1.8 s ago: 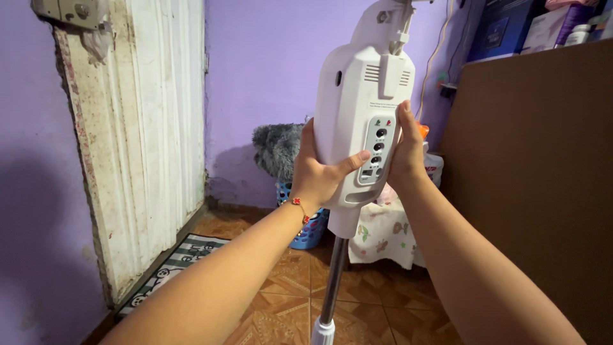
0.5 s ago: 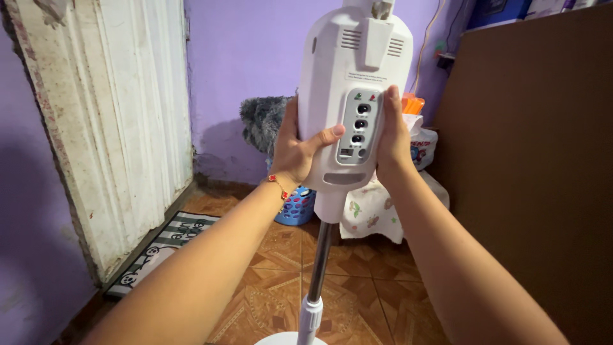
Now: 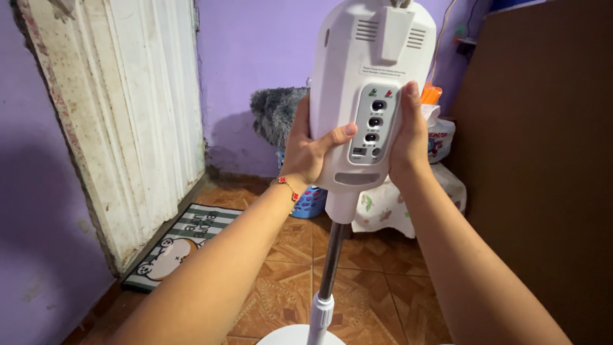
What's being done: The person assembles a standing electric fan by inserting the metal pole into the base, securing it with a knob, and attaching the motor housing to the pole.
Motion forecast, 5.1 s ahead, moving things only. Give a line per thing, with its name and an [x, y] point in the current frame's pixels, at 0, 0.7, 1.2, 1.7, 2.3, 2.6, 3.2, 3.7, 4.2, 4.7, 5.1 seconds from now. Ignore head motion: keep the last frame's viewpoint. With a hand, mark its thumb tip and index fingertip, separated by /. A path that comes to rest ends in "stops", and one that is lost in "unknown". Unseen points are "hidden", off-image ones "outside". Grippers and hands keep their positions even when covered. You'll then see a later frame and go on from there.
white standing fan with motor housing: [362, 115] [362, 124] [361, 117] [362, 119] [334, 200] [324, 199] [332, 187] [338, 179] [338, 176] [359, 118] [371, 60]
small white screw knob: hidden hidden hidden hidden outside outside hidden hidden [392, 280] [373, 184] hidden
left hand: [354, 129]/[330, 92] [354, 134]/[333, 100] [356, 129]/[334, 100] [352, 205]/[354, 186] [350, 209]/[345, 207] [343, 199]/[341, 201] [350, 207]/[344, 207] [353, 212]/[346, 211] [354, 210]/[347, 209] [354, 189]/[353, 185] [355, 163]/[345, 159]
right hand: [414, 88]/[387, 84] [417, 94]/[388, 93] [414, 96]/[388, 91] [410, 123]/[391, 116] outside outside outside outside [388, 276]/[387, 267] [368, 203]/[365, 196] [375, 177]/[370, 176]

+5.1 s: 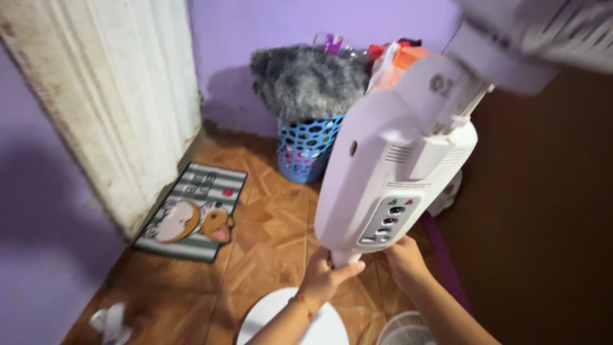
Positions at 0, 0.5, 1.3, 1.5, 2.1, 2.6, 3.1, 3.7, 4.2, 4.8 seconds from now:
white standing fan with motor housing: [383, 182] [384, 191] [384, 191] [384, 191] [384, 191] [384, 191] [398, 193] [416, 264] [406, 273] [410, 249]
small white screw knob: hidden hidden outside outside [272, 189] hidden hidden hidden hidden hidden
left hand: [360, 264]/[353, 242] outside/[242, 265] outside outside [283, 198]/[294, 205] [391, 162]/[388, 180] [486, 187]/[479, 212] [487, 229]/[494, 250] [482, 229]/[487, 248] [437, 208]/[443, 212]
right hand: [376, 241]/[372, 233] [368, 327]/[370, 315] outside outside [427, 325]/[415, 324] [467, 278]/[417, 291] [432, 247]/[385, 218] [458, 288]/[416, 268] [454, 288]/[417, 271] [441, 240]/[401, 234]

